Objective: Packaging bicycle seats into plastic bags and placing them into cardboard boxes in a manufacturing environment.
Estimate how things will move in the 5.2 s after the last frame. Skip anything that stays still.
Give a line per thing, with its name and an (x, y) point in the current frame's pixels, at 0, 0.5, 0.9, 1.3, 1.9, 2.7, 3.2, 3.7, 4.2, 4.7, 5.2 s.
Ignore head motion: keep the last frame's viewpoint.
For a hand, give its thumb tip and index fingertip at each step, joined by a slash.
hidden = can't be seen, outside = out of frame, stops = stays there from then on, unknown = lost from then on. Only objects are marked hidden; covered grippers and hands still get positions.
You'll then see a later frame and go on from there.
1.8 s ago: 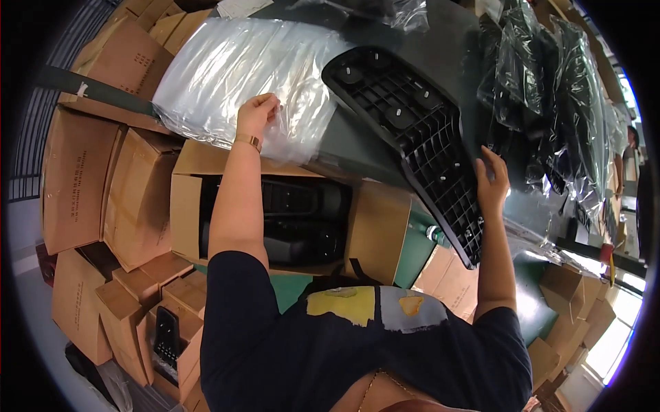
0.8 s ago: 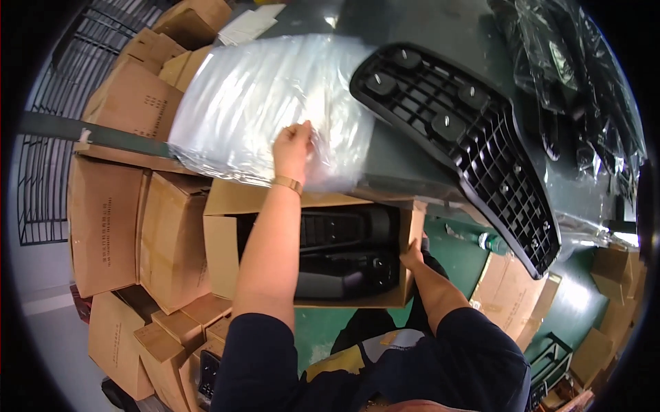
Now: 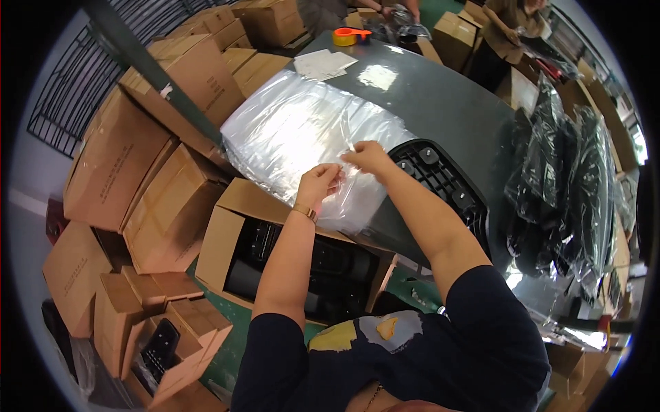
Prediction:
black bicycle seat: (449, 196) (449, 196) (449, 196) (449, 196) (449, 196) (449, 196) (449, 196) (445, 210) (461, 111) stops
black bicycle seat: (315, 297) (315, 297) (315, 297) (315, 297) (315, 297) (315, 297) (315, 297) (315, 297) (315, 297) (282, 290) (266, 297)
clear plastic bag: (320, 149) (299, 152) (320, 152) (345, 129) (376, 146) (438, 158) (436, 164) (444, 207) (464, 107) stops
left hand: (335, 166)/(337, 168) (312, 148)/(306, 151) (304, 187)/(311, 199) (359, 150)/(367, 155) (388, 165)/(381, 156) (429, 185)/(428, 184) (431, 209)/(430, 213) (424, 325)/(429, 328) (354, 270)/(354, 269) (304, 301)/(301, 308) (257, 304)/(274, 296)
right hand: (342, 157)/(348, 154) (329, 162)/(319, 127) (375, 99)/(373, 101) (416, 130)/(419, 127) (445, 145)/(447, 149) (481, 225)/(484, 215) (481, 227)/(481, 231) (446, 298)/(444, 291) (444, 191)/(437, 188) (328, 300)/(337, 283) (300, 315)/(305, 300)

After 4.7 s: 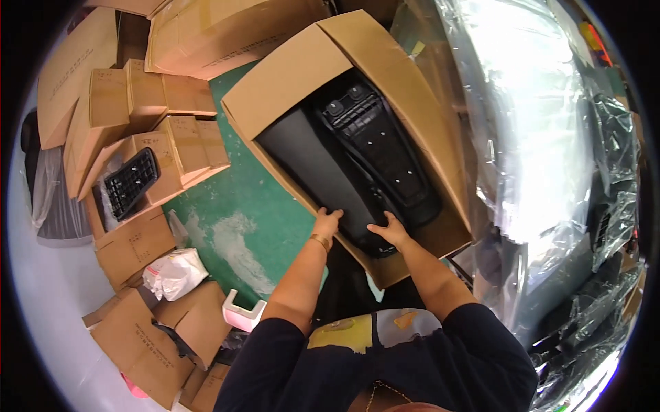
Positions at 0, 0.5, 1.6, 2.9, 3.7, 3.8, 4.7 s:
black bicycle seat: (325, 180) (313, 193) (385, 313) (521, 296) (568, 291) stops
clear plastic bag: hidden hidden hidden (568, 84) (541, 236) (539, 234) hidden
left hand: (341, 209)/(326, 208) (283, 181)/(308, 180) (385, 234)/(426, 223) unknown
right hand: (369, 227)/(386, 211) (347, 250)/(362, 229) (450, 403)/(473, 382) (502, 347)/(503, 328) (549, 250)/(551, 245) (552, 246)/(553, 245) unknown

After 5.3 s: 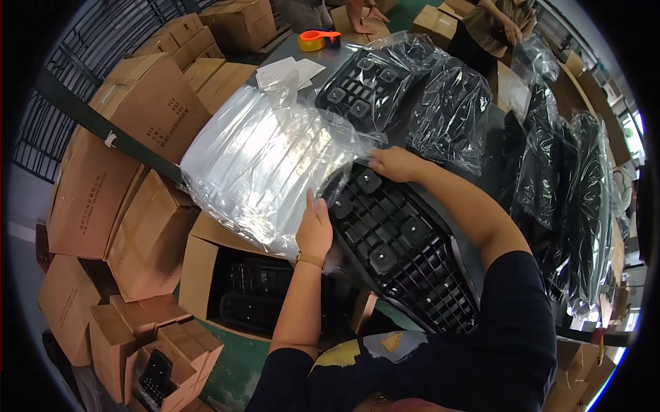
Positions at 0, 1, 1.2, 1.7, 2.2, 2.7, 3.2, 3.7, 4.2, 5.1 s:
black bicycle seat: (404, 252) (344, 239) (342, 244) (330, 250) (300, 236) (293, 172) (335, 82) (400, 35) (381, 68) (390, 61)
clear plastic bag: (309, 149) (346, 230) (344, 231) (331, 230) (292, 202) (283, 152) (318, 67) (391, 28) (379, 57) (391, 51)
left hand: (319, 197)/(308, 186) (334, 355)/(342, 342) (329, 345)/(339, 335) (335, 313)/(340, 291) (298, 289)/(299, 254) (292, 245)/(280, 203) (335, 130)/(302, 67) (412, 88)/(425, 69) (364, 172)/(378, 157) (252, 314)/(246, 316)
right hand: (372, 162)/(374, 159) (391, 324)/(390, 317) (379, 317)/(375, 310) (363, 343)/(369, 314) (400, 316)/(403, 307) (338, 282)/(367, 233) (328, 189)/(326, 148) (371, 88)/(362, 70) (359, 93)/(348, 79) (310, 304)/(311, 299)

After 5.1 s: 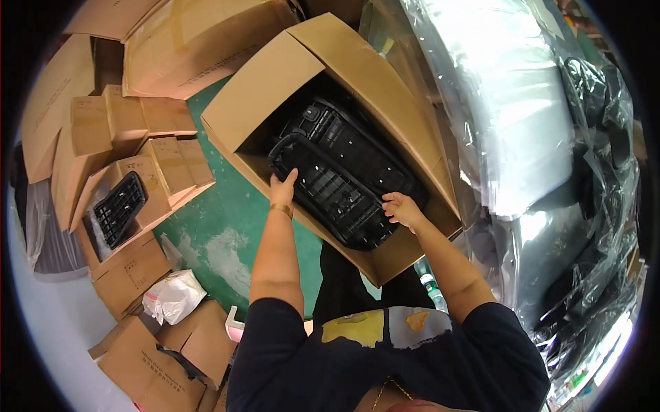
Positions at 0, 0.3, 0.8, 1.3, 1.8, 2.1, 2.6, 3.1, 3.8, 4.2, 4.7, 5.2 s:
black bicycle seat: (328, 194) (348, 201) (378, 256) outside (430, 336) (508, 339) (517, 293) (521, 275) (521, 265) (542, 244) (538, 237) (544, 231)
clear plastic bag: hidden hidden hidden hidden hidden hidden (485, 57) (485, 57) (488, 64) (494, 8) (469, 50) (509, 29)
left hand: (296, 173)/(281, 170) (331, 190)/(318, 178) (371, 248)/(360, 221) (295, 207)/(318, 204) (323, 176)/(396, 164) (521, 242)/(530, 221) (528, 162)/(520, 144) (518, 125)/(508, 113) (503, 92)/(496, 95) (526, 15)/(527, 29) (508, 109)/(505, 117) unknown
right hand: (383, 205)/(382, 198) (378, 202)/(387, 168) (403, 225)/(375, 208) (619, 319)/(636, 256) (491, 366)/(505, 330) (484, 333)/(499, 304) (521, 325)/(510, 304) (529, 307)/(516, 289) (532, 292)/(519, 283) (550, 251)/(539, 246) (551, 263)/(543, 249) (552, 241)/(546, 235)

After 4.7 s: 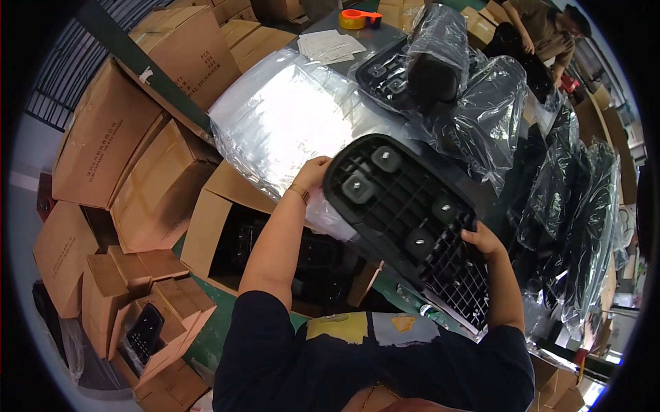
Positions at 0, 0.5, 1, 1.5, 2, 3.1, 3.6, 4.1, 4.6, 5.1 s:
black bicycle seat: (418, 227) (418, 219) (387, 219) (387, 219) (387, 219) (394, 215) (390, 249) (396, 292) (480, 307) (555, 280)
clear plastic bag: (299, 139) (289, 116) (300, 123) (312, 130) (322, 140) (362, 160) (370, 177) (385, 133) (496, 382) (558, 260)
left hand: (338, 160)/(342, 165) (226, 80)/(232, 87) (318, 128)/(309, 130) (277, 169)/(288, 167) (341, 183)/(324, 183) (341, 215)/(334, 216) (372, 214)/(378, 204) (409, 208)/(412, 190) (428, 376)/(447, 378) (488, 330)/(509, 332)
right hand: (463, 234)/(458, 227) (450, 217)/(451, 215) (344, 123)/(350, 105) (363, 102)/(368, 102) (382, 147)/(389, 148) (440, 240)/(433, 239) (408, 317)/(409, 298) (407, 321)/(423, 293) (416, 330)/(426, 304) (479, 306)/(488, 293)

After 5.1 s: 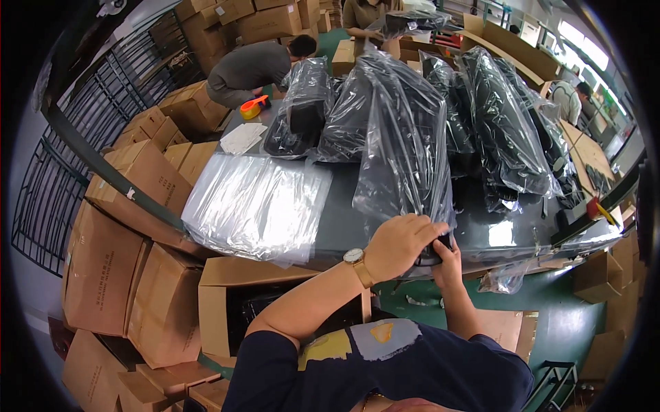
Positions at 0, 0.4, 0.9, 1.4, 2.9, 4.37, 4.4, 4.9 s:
black bicycle seat: (407, 154) (410, 137) (405, 132) stops
black bicycle seat: (266, 307) (266, 307) (266, 307) (266, 307) (296, 310) (297, 265) (307, 262) (374, 256)
clear plastic bag: (404, 144) (406, 122) (398, 118) (406, 139) stops
left hand: (426, 241)/(444, 227) (358, 251)/(360, 238) (313, 295)/(314, 289) (312, 310)/(314, 308) (245, 327)/(258, 314) (264, 279)/(281, 262) (271, 278)/(291, 263) (293, 226)/(284, 230)
right hand: (435, 242)/(436, 229) (412, 200)/(417, 191) (414, 193)/(420, 192) (330, 239)/(330, 239) (419, 313)/(405, 290) (379, 298)/(362, 262) (380, 296)/(363, 259) (423, 273)/(417, 256)

